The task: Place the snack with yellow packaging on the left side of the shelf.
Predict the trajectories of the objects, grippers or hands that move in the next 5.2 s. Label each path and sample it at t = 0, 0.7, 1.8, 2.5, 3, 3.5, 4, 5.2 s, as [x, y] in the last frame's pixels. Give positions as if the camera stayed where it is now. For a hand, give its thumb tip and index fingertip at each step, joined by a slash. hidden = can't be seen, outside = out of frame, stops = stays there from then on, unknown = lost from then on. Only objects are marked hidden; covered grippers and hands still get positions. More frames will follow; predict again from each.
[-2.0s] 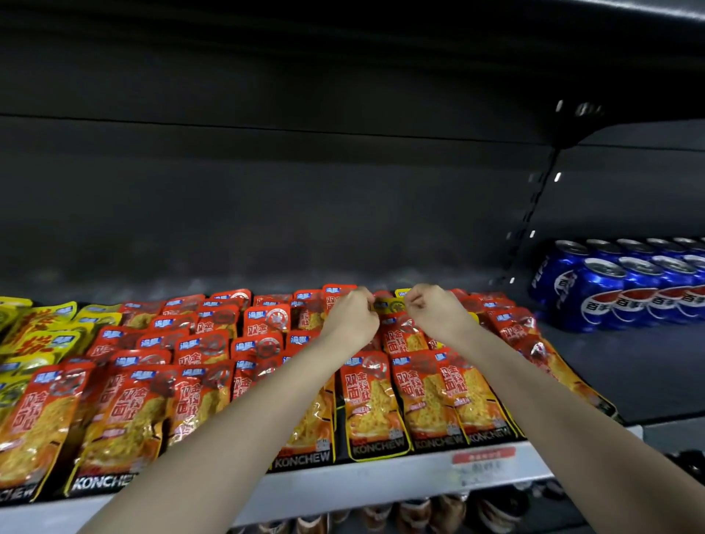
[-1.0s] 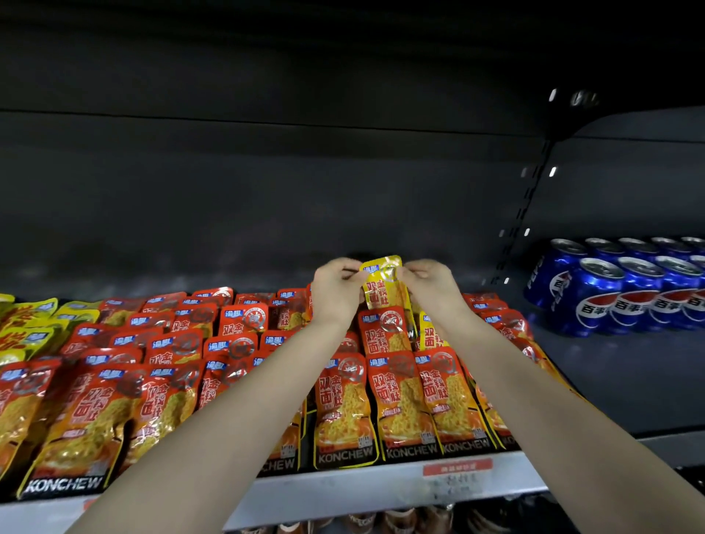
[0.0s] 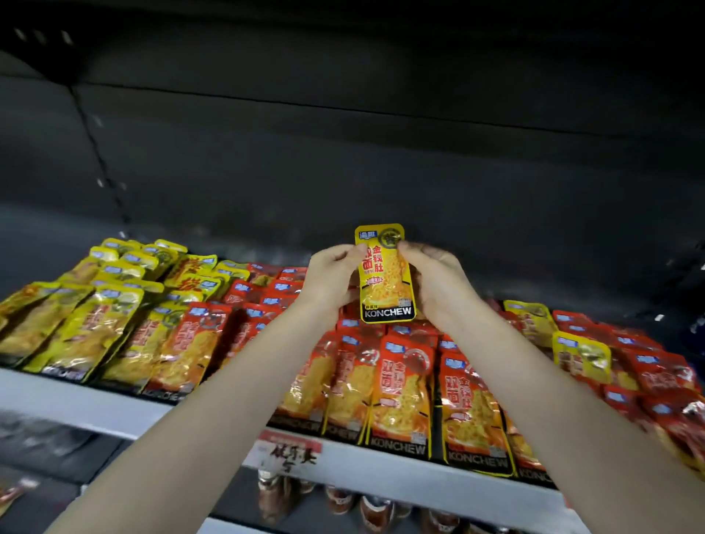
yellow KONCHEW snack packet: [384, 273] [191, 256] [173, 243] [172, 243] [183, 262] [183, 281] [191, 283] [188, 276]
left hand: [366, 246]/[376, 258] [175, 227]/[186, 244] [165, 217]/[171, 219] [162, 221]/[167, 222] [173, 249]/[184, 228] [176, 258]/[189, 268] [182, 256]/[203, 258] [186, 258]/[191, 256]
right hand: [394, 245]/[390, 249] [205, 230]/[196, 230] [185, 225]/[182, 221] [191, 229]/[188, 226] [195, 251]/[203, 235] [201, 266]/[189, 272] [202, 263]/[201, 267] [195, 258]/[203, 267]

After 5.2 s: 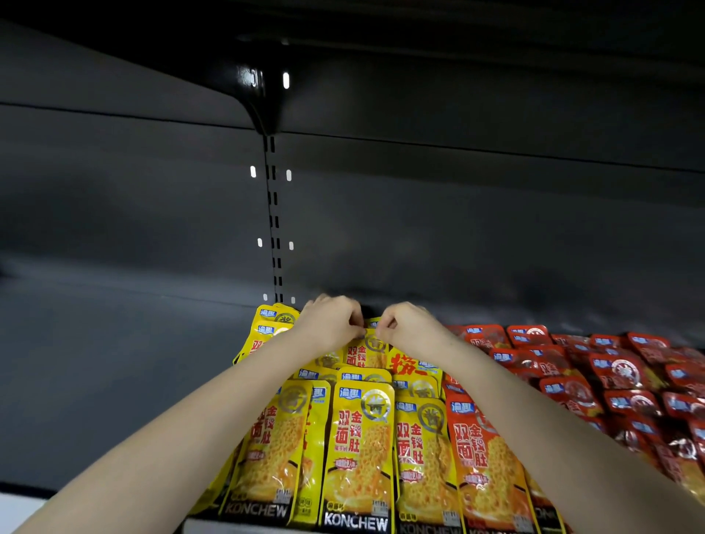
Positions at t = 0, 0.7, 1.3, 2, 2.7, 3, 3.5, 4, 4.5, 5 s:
yellow KONCHEW snack packet: [369, 347] [366, 352] [364, 356] hidden hidden [366, 362] [364, 367] [363, 364] [378, 362] [364, 348]
yellow KONCHEW snack packet: [359, 455] [359, 455] [359, 455] [359, 455] [359, 455] [363, 448] [362, 451] [364, 446] [363, 449] [372, 462]
left hand: [366, 326]/[363, 321] [364, 363]/[363, 363] [366, 340]/[364, 340] [364, 366]/[357, 372] [367, 369]/[371, 368] [363, 368]/[374, 359] [362, 371]/[367, 367] [352, 361]/[364, 360] [353, 334]/[365, 338] [347, 333]/[359, 330]
right hand: [378, 326]/[383, 335] [367, 368]/[368, 373] [376, 344]/[374, 347] [373, 371]/[379, 374] [369, 370]/[372, 379] [363, 365]/[375, 377] [365, 369]/[376, 381] [366, 362]/[376, 369] [385, 337]/[372, 339] [369, 338]/[368, 341]

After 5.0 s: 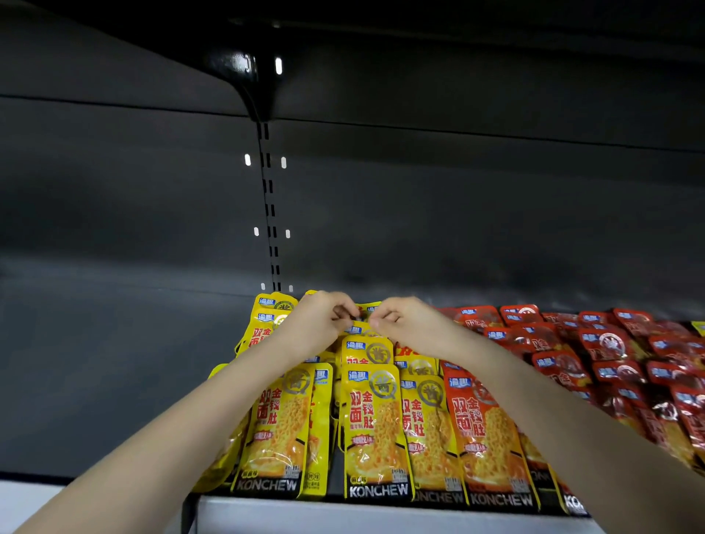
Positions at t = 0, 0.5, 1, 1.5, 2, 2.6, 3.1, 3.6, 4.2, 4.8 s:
yellow KONCHEW snack packet: [363, 331] [363, 346] hidden hidden hidden hidden hidden hidden hidden hidden
yellow KONCHEW snack packet: [278, 429] [278, 429] [278, 429] [278, 429] [287, 424] [298, 424] [305, 427] stops
yellow tofu snack packet with big red lettering: [224, 454] [224, 454] [224, 454] [224, 454] [224, 454] [224, 454] [224, 454] [224, 454] [213, 423] [225, 426]
left hand: [346, 317]/[357, 314] [340, 336]/[344, 324] [309, 337]/[307, 324] [298, 327]/[301, 327] [295, 369]/[295, 359] [299, 357]/[300, 354] [311, 358]/[311, 359] [256, 330]/[260, 336] [243, 350]/[241, 355] [255, 357]/[241, 354]
right hand: [368, 321]/[367, 325] [374, 352]/[379, 348] [326, 326]/[323, 328] [310, 338]/[316, 347] [321, 358]/[334, 362] [328, 351]/[333, 360] [314, 360]/[322, 362] [319, 344]/[319, 352] [272, 359]/[276, 356] [288, 338]/[273, 336]

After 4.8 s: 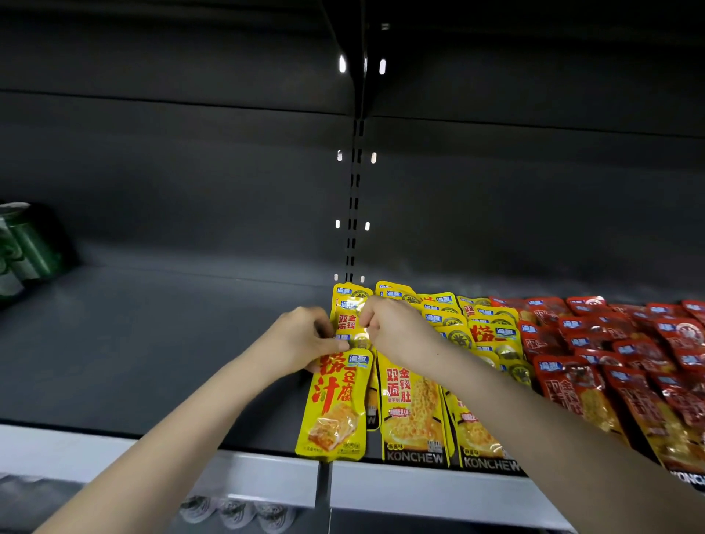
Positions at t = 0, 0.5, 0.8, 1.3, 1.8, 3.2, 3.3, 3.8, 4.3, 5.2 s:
yellow KONCHEW snack packet: [412, 410] [412, 410] [412, 410] [412, 405] [411, 403] [411, 403] [411, 403] [411, 406] [384, 374] [347, 420]
yellow tofu snack packet with big red lettering: [336, 401] [345, 398] [346, 399] [346, 399] [346, 399] [350, 376] [350, 376] [350, 335] stops
left hand: [350, 340]/[334, 337] [354, 343]/[347, 338] [361, 322]/[359, 321] [400, 353]/[388, 329] [377, 387]/[380, 329] [336, 307]/[343, 306] [337, 304]/[343, 301] [398, 347]/[383, 358] [362, 313]/[359, 319] [328, 335]/[327, 343]
right hand: [377, 323]/[361, 321] [375, 318]/[364, 321] [415, 308]/[405, 312] [411, 352]/[405, 333] [407, 369]/[406, 340] [384, 308]/[381, 319] [382, 299]/[381, 311] [401, 352]/[401, 330] [392, 320]/[391, 305] [367, 337]/[364, 334]

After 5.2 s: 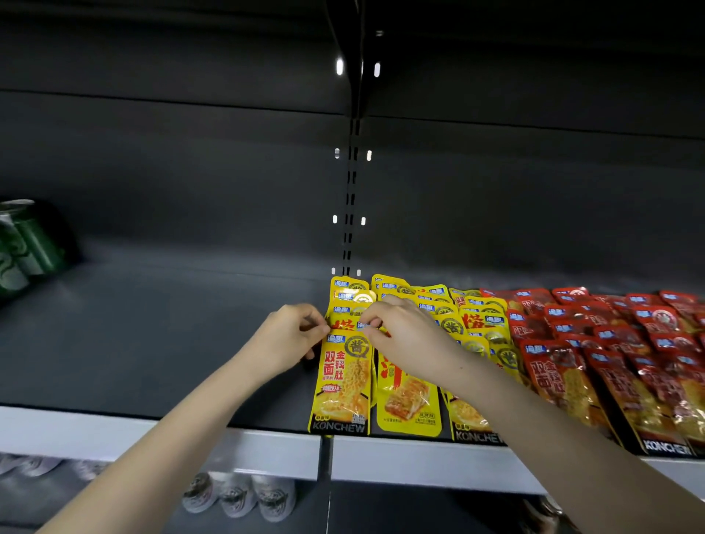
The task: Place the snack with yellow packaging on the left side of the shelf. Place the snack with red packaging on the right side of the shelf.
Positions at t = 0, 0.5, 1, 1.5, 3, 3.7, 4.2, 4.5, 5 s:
red KONCHEW snack packet: [564, 385] [564, 385] [564, 385] hidden [562, 396] [546, 397] stops
red KONCHEW snack packet: hidden hidden hidden hidden hidden hidden [534, 329] [532, 328] [551, 327]
left hand: [327, 323]/[326, 331] [396, 347]/[395, 317] [429, 368]/[431, 322] [472, 372]/[474, 323] [521, 327]/[536, 336] [524, 333]/[524, 329] [511, 313]/[520, 316] [516, 311]/[524, 315] [521, 316]/[525, 317]
right hand: [364, 324]/[361, 322] [393, 359]/[395, 314] [423, 351]/[420, 315] [465, 358]/[465, 315] [573, 328]/[546, 333] [553, 340]/[536, 340] [541, 317]/[530, 312] [539, 321]/[530, 317] [558, 318]/[545, 324]

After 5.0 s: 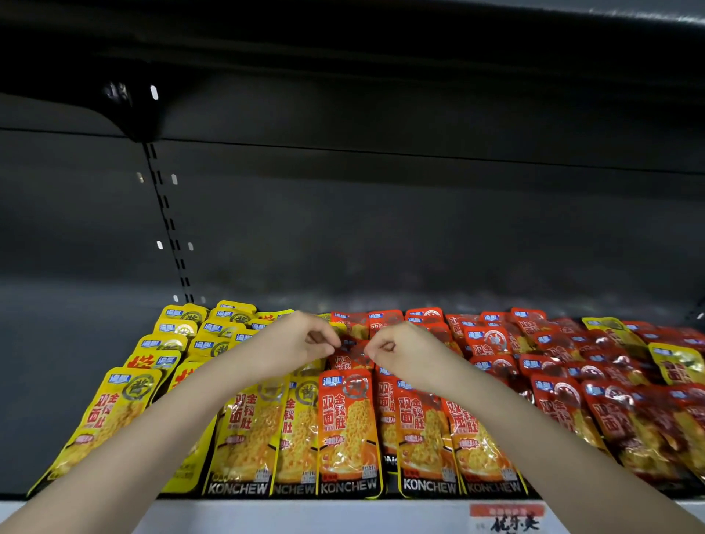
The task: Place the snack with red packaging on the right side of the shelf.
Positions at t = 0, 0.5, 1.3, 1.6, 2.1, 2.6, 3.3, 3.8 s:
red KONCHEW snack packet: [350, 358] [350, 358] [364, 371] [363, 371] [367, 376] hidden hidden [360, 364]
left hand: [334, 344]/[342, 345] [334, 359]/[345, 367] [345, 355]/[350, 359] [344, 356]/[349, 355] [335, 375]/[340, 376] [346, 372]/[354, 372] [344, 352]/[353, 351] [344, 356]/[351, 359]
right hand: [369, 345]/[362, 351] [369, 375]/[363, 378] [372, 349]/[369, 356] [371, 350]/[369, 358] [373, 363]/[369, 372] [366, 375]/[364, 367] [375, 369]/[372, 370] [369, 369]/[370, 374]

